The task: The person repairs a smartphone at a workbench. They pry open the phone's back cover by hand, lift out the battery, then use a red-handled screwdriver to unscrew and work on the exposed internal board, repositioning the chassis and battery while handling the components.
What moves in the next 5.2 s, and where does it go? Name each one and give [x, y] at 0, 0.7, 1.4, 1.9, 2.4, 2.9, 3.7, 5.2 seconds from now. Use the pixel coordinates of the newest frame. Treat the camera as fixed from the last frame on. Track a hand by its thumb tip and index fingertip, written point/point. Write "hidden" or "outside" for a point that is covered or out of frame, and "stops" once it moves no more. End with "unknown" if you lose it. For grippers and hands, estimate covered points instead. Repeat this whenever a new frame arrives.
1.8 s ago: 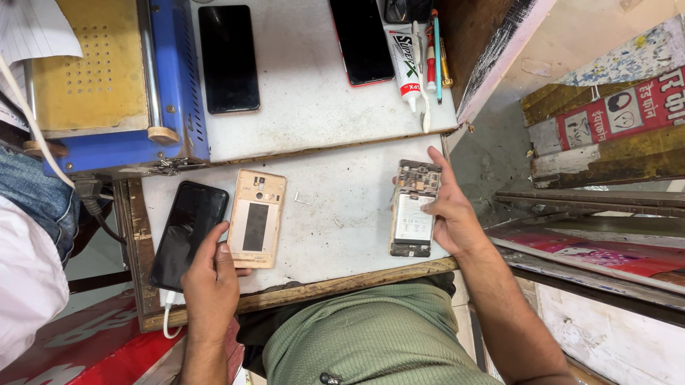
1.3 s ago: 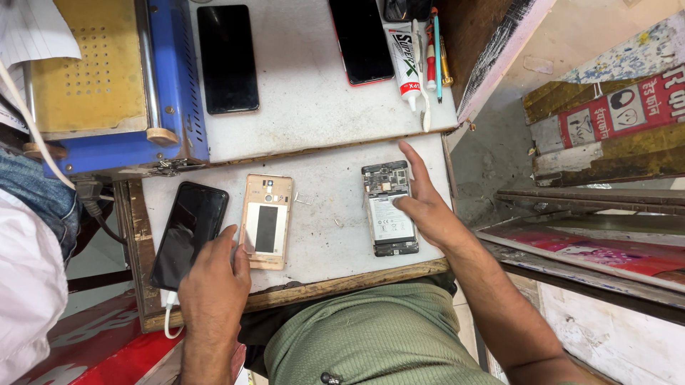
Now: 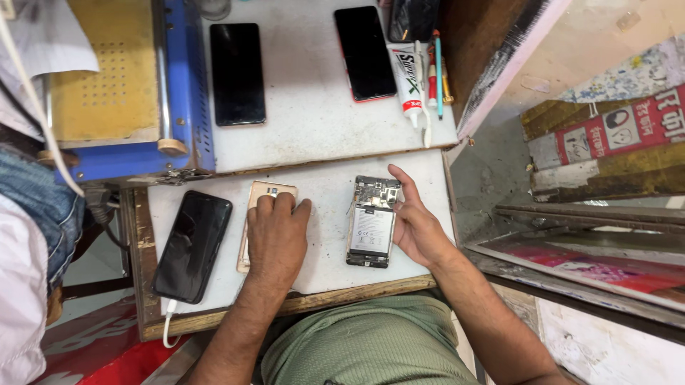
gold phone back cover: [260, 203] [270, 213] [337, 174] stops
opened smartphone with exposed battery and board: [372, 221] [366, 219] [339, 224] [344, 223] [350, 216] [363, 206] [375, 199] [375, 199]
red-handled screwdriver: [432, 79] [432, 79] [432, 79] [432, 79] [432, 79] [432, 79] [432, 79] [489, 44]
teal plastic pry tool: [439, 76] [439, 76] [439, 76] [439, 76] [439, 76] [477, 37] [481, 44] [508, 50]
left hand: [298, 218]/[305, 202] [286, 253]/[254, 216] [338, 248]/[338, 207] [338, 248]/[346, 213] [347, 245]/[352, 216] [360, 228]/[361, 210] [329, 220]/[334, 213] [350, 206]/[354, 198]
right hand: [396, 209]/[389, 169] [388, 206]/[383, 175] [415, 196]/[414, 168] [396, 233]/[386, 179] [459, 147]/[459, 125] [494, 82]/[483, 59] [484, 101]/[479, 78] [497, 44]/[501, 36]

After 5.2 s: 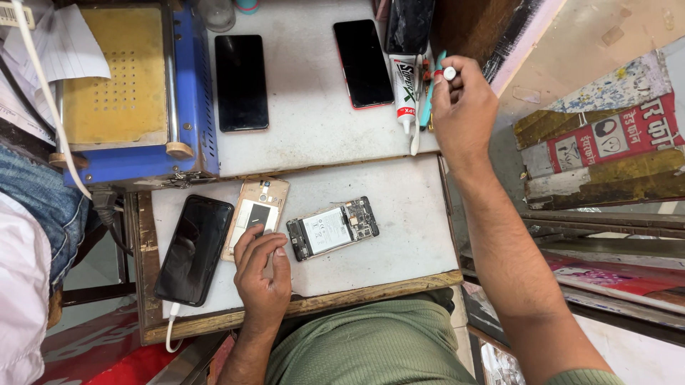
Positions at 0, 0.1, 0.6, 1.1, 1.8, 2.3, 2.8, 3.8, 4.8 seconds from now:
opened smartphone with exposed battery and board: [333, 228] [333, 228] [333, 228] [333, 228] [331, 235] [332, 239] [327, 241] [331, 241] [322, 238]
red-handled screwdriver: [442, 75] [432, 75] [449, 67] [334, 263] [328, 199] hidden hidden hidden [296, 210]
teal plastic pry tool: [430, 94] [411, 104] stops
left hand: [280, 250]/[285, 241] [280, 250]/[284, 241] [281, 249]/[286, 241] [324, 269]/[325, 256] [332, 208]/[323, 187] [328, 220]/[331, 204] [328, 219]/[321, 201] [332, 215]/[327, 202] [313, 208]/[301, 192]
right hand: [436, 81]/[440, 72] [425, 74]/[427, 65] [439, 62]/[440, 64] [337, 294]/[333, 264] [352, 251]/[353, 208] [345, 257]/[349, 223] [342, 262]/[347, 230] [345, 262]/[347, 231] [340, 259]/[343, 226]

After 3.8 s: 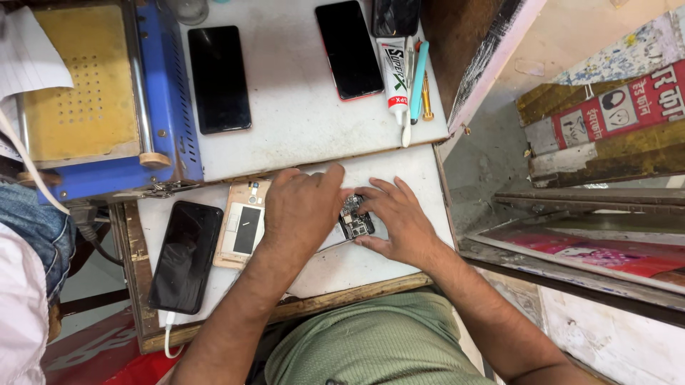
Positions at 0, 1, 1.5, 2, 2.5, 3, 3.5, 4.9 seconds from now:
opened smartphone with exposed battery and board: [341, 226] [329, 222] [311, 224] [312, 221] [316, 216] [323, 214] [330, 214] [346, 211]
red-handled screwdriver: hidden [310, 193] [200, 237] hidden hidden hidden hidden [343, 214]
left hand: [344, 197]/[337, 183] [323, 190]/[310, 174] [210, 250]/[189, 219] [253, 247]/[223, 219] [265, 252]/[226, 226] [290, 255]/[263, 230] [314, 248]/[295, 224] [349, 213]/[341, 195]
right hand: [359, 245]/[360, 214] [354, 243]/[355, 208] [340, 211]/[338, 197] [324, 198]/[329, 189] [335, 192]/[331, 180] [340, 191]/[335, 181] [349, 188]/[345, 178] [376, 196]/[367, 192]

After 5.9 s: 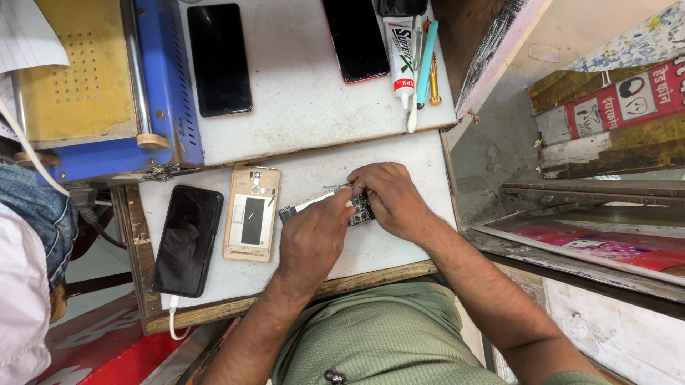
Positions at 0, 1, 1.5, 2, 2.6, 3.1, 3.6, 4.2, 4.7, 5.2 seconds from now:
opened smartphone with exposed battery and board: [326, 205] [339, 190] [339, 189] [355, 191] [349, 199] [348, 186] [352, 192] [343, 192] stops
left hand: [353, 210]/[350, 188] [350, 208]/[371, 192] [359, 206]/[375, 188] [363, 201]/[348, 176] [354, 200]/[337, 175] [353, 209]/[368, 190] [363, 206]/[348, 183] [359, 208]/[344, 185] [364, 210]/[347, 186] [363, 211]/[348, 188]
right hand: [377, 194]/[359, 192] [375, 227]/[368, 195] [382, 220]/[372, 191] [369, 222]/[368, 199] [370, 219]/[363, 197] [370, 218]/[364, 196] [370, 222]/[368, 206] [383, 204]/[382, 197] [388, 202]/[384, 197] [387, 200]/[382, 197]

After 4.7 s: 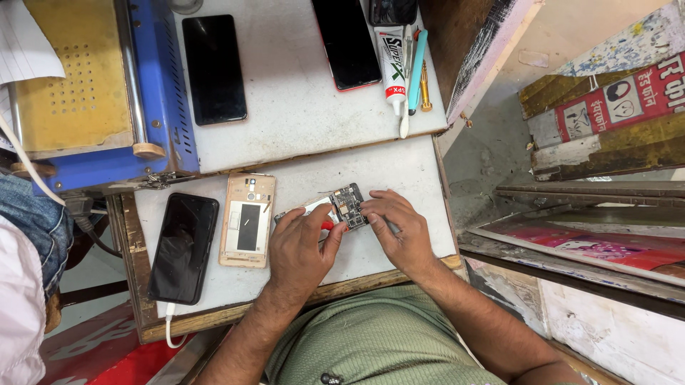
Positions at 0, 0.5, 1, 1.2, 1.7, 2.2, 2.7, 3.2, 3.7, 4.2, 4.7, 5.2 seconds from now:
opened smartphone with exposed battery and board: [326, 210] [324, 208] [323, 210] [318, 214] [316, 211] [322, 204] [328, 199] [327, 202] [323, 212] [319, 213] [308, 220] [311, 215]
red-handled screwdriver: [327, 225] [330, 225] [328, 227] hidden hidden hidden hidden hidden [308, 225] [317, 226] [240, 239] [175, 255]
left hand: [344, 225]/[327, 204] [343, 227]/[329, 206] [342, 227]/[327, 208] [343, 240]/[356, 221] [342, 238]/[351, 218] [344, 233]/[345, 213] [354, 227]/[352, 212] [351, 228]/[349, 205] [324, 228]/[303, 205] [333, 229]/[313, 209] [252, 230]/[226, 221] [185, 244]/[151, 243]
right hand: [368, 217]/[364, 212] [368, 215]/[363, 212] [365, 216]/[362, 213] [365, 215]/[361, 212] [364, 229]/[365, 222] [362, 234]/[358, 227] [364, 234]/[362, 227] [359, 242]/[363, 235] [349, 235]/[349, 226] [352, 230]/[351, 221] [313, 245]/[315, 236] [230, 250]/[229, 238]

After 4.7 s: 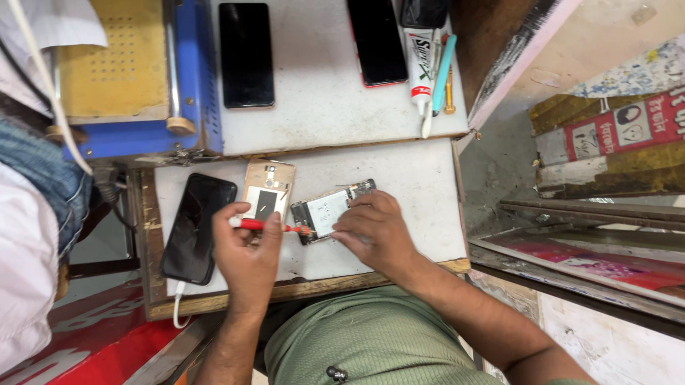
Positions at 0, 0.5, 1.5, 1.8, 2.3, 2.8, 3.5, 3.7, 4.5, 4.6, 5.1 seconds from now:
opened smartphone with exposed battery and board: [331, 213] [333, 208] [341, 205] [348, 202] [358, 202] [351, 205] [345, 208] stops
red-handled screwdriver: [263, 226] [200, 236] [306, 207] [317, 183] [334, 173] [335, 166] [337, 157] [336, 157] [329, 162] [328, 164] [334, 155]
left hand: [276, 217]/[251, 207] [210, 225]/[177, 221] [313, 207]/[298, 181] [328, 202]/[340, 187] [354, 192]/[353, 177] [349, 183]/[349, 178] [351, 182]/[347, 181] [350, 182]/[346, 181] [340, 184]/[341, 178] [338, 185]/[340, 179] [349, 179]/[344, 180]
right hand: [334, 238]/[337, 228] [252, 236]/[251, 224] [368, 215]/[360, 197] [365, 214]/[364, 197] [366, 210]/[368, 183] [372, 201]/[370, 180] [372, 203]/[382, 205] stops

